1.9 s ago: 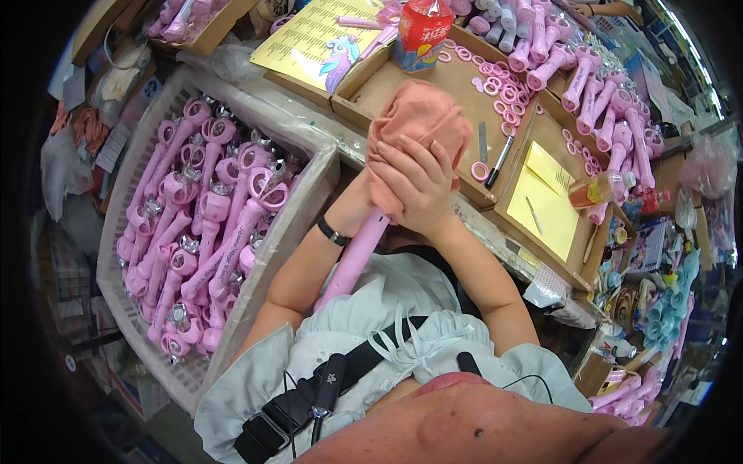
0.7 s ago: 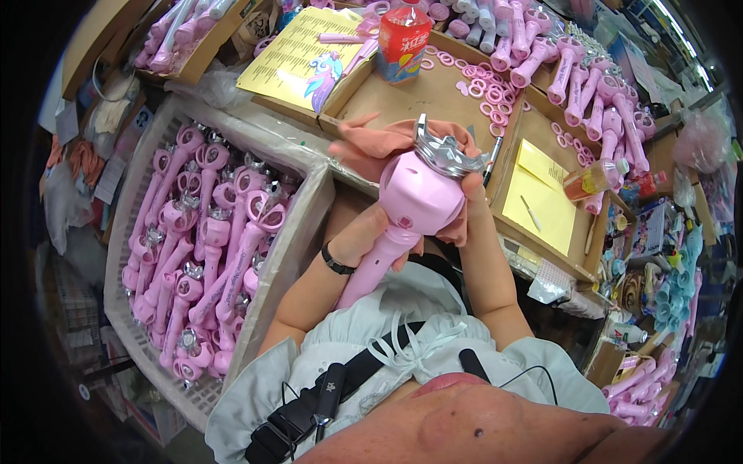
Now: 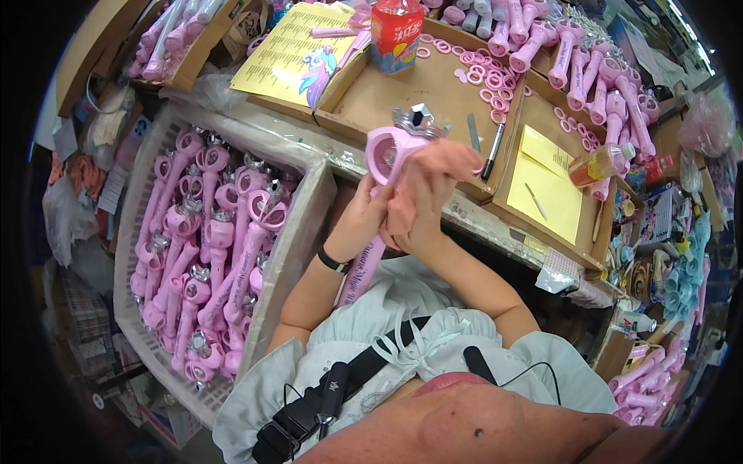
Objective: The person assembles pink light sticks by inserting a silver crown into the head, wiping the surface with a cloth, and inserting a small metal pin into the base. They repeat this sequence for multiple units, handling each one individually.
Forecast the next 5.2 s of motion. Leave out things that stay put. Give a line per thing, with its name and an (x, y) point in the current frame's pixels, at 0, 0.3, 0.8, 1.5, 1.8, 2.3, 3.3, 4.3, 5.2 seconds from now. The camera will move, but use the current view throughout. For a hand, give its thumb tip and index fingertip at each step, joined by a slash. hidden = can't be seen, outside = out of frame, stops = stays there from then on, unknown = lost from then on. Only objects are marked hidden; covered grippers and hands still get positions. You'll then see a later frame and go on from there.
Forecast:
pink light stick with silver crown: (381, 203) (393, 211) (388, 216) (343, 191) (340, 143) (362, 163) (357, 170) (377, 161) (348, 190)
salmon cloth: (434, 172) (460, 165) (449, 191) (435, 108) stops
left hand: (384, 184)/(391, 167) (379, 185)/(403, 178) (358, 180)/(402, 171) (308, 158)/(374, 181) (296, 140)/(359, 125) (377, 175)/(361, 150) (322, 150)/(334, 120) (348, 131)/(323, 106) (282, 184)/(344, 146)
right hand: (386, 200)/(417, 159) (444, 183)/(449, 165) (402, 196)/(451, 148) (415, 165)/(434, 137) (368, 255)/(374, 236) (386, 246)/(401, 228) (398, 274)/(401, 252) (402, 244)/(415, 215) (438, 235)/(432, 226)

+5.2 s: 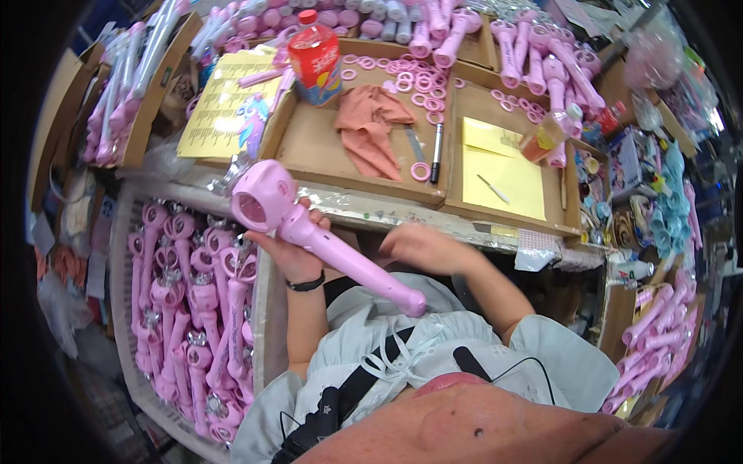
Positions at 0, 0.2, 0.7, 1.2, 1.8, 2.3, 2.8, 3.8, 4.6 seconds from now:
clear tea bottle with white cap: (548, 135) (548, 135) (555, 129) (547, 130) (502, 108) (487, 98) stops
left hand: (242, 241)/(291, 189) (239, 243)/(278, 201) (244, 245)/(281, 205) (245, 242)/(281, 204) (247, 241)/(282, 203) (250, 242)/(284, 206) (252, 245)/(284, 209) (257, 240)/(287, 207) (261, 239)/(292, 207)
right hand: (400, 251)/(394, 242) (485, 145)/(484, 133) (503, 142)/(504, 128) (534, 121)/(567, 109) (491, 113)/(522, 91) (489, 152)/(509, 127) (500, 138)/(509, 130) (512, 136)/(508, 125) (513, 137)/(508, 122)

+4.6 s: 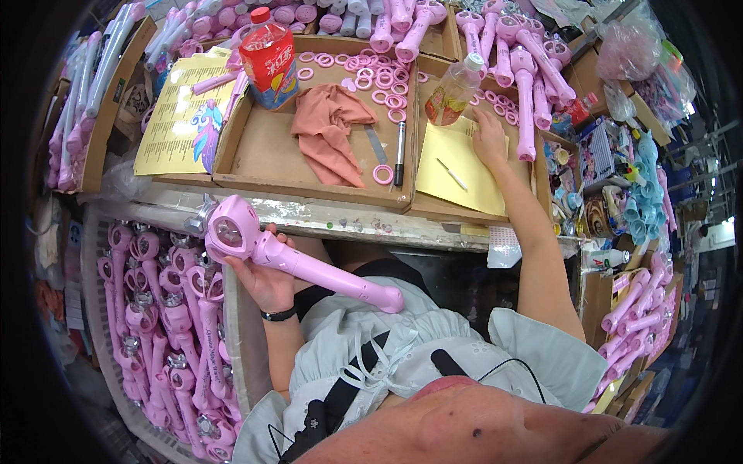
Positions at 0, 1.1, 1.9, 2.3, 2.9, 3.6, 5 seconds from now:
pink light stick with silver crown: (279, 255) (280, 256) (242, 258) (243, 276) stops
left hand: (224, 260)/(252, 221) (226, 261)/(254, 222) (220, 283)/(212, 243) (229, 298)/(209, 261) (232, 305)/(208, 269) unknown
right hand: (480, 130)/(474, 116) (478, 123)/(479, 119) (537, 119)/(536, 115) (343, 224)/(343, 214) (329, 227)/(330, 220) stops

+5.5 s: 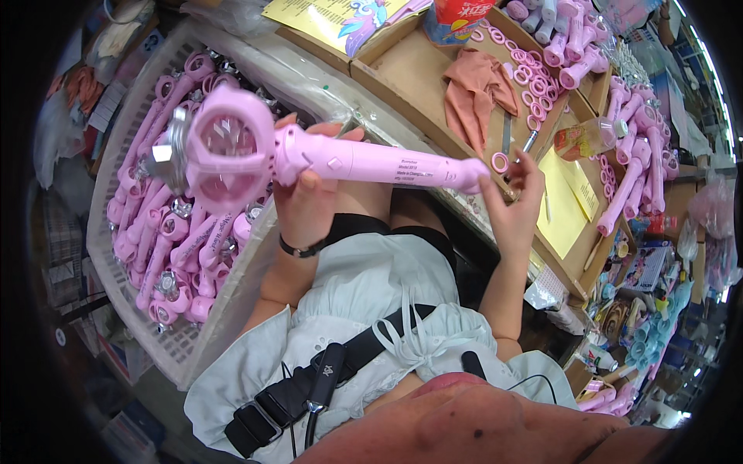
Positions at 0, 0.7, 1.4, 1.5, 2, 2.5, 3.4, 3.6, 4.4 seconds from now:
pink light stick with silver crown: (319, 158) (429, 58) (415, 77) (410, 76) (401, 99) (387, 120) (390, 133) (390, 136) (380, 120)
thin metal pin tool: (547, 203) (547, 203) (547, 203) (547, 203) (547, 203) (547, 203) (513, 186) (471, 180) (448, 169)
left hand: (304, 179)/(291, 115) (417, 106)/(389, 74) (418, 148)/(423, 134) (438, 174)/(424, 138) (435, 168)/(424, 143) (359, 98)/(398, 93) (333, 91)/(396, 82) (353, 102)/(383, 85) (408, 142)/(355, 83)
right hand: (486, 172)/(524, 146) (400, 186)/(424, 164) (403, 205)/(424, 180) (398, 208)/(419, 182) (391, 226)/(416, 200) (390, 242)/(411, 212) (510, 193)/(516, 183) (465, 179)/(473, 170) (441, 179)/(453, 167)

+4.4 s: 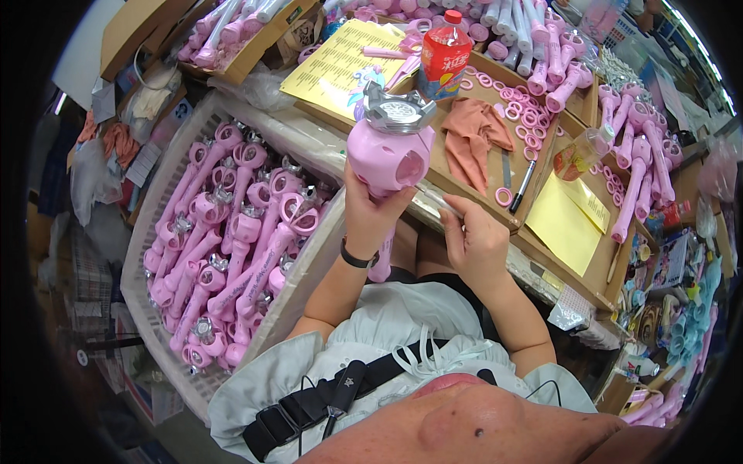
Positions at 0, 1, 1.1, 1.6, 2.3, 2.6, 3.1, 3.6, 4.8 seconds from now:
pink light stick with silver crown: (387, 174) (400, 205) (399, 204) (399, 212) (408, 213) (414, 213) (411, 212) (406, 212) (423, 232)
thin metal pin tool: (448, 206) (443, 226) (440, 225) (434, 233) (448, 244) (453, 239) (454, 239) (451, 239) (457, 247)
left hand: (412, 189)/(363, 145) (423, 225)/(365, 178) (425, 227)/(365, 179) (423, 235)/(372, 189) (433, 237)/(380, 189) (436, 236)/(384, 188) (434, 239)/(384, 186) (426, 240)/(377, 188) (448, 264)/(391, 202)
right hand: (443, 216)/(451, 203) (443, 230)/(447, 226) (438, 231)/(445, 223) (433, 240)/(442, 230) (441, 251)/(447, 240) (448, 245)/(450, 242) (445, 244)/(452, 234) (444, 243)/(448, 237) (456, 251)/(458, 253)

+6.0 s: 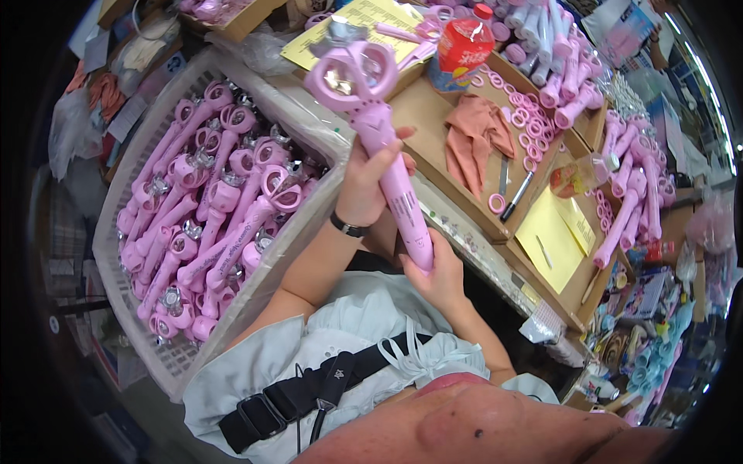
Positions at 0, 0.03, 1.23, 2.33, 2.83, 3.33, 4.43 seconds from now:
pink light stick with silver crown: (377, 137) (381, 139) (654, 106) (453, 147) (607, 133) hidden hidden
left hand: (394, 142)/(388, 118) (396, 144)/(391, 120) (412, 202)/(418, 191) (460, 161)/(460, 135) (461, 163)/(469, 149) (406, 241)/(409, 231) (135, 232)/(142, 232)
right hand: (403, 258)/(422, 228) (404, 259)/(423, 230) (617, 184)/(619, 177) (418, 259)/(443, 238) (570, 243)/(564, 226) (613, 132)/(608, 137) (582, 175)/(582, 166)

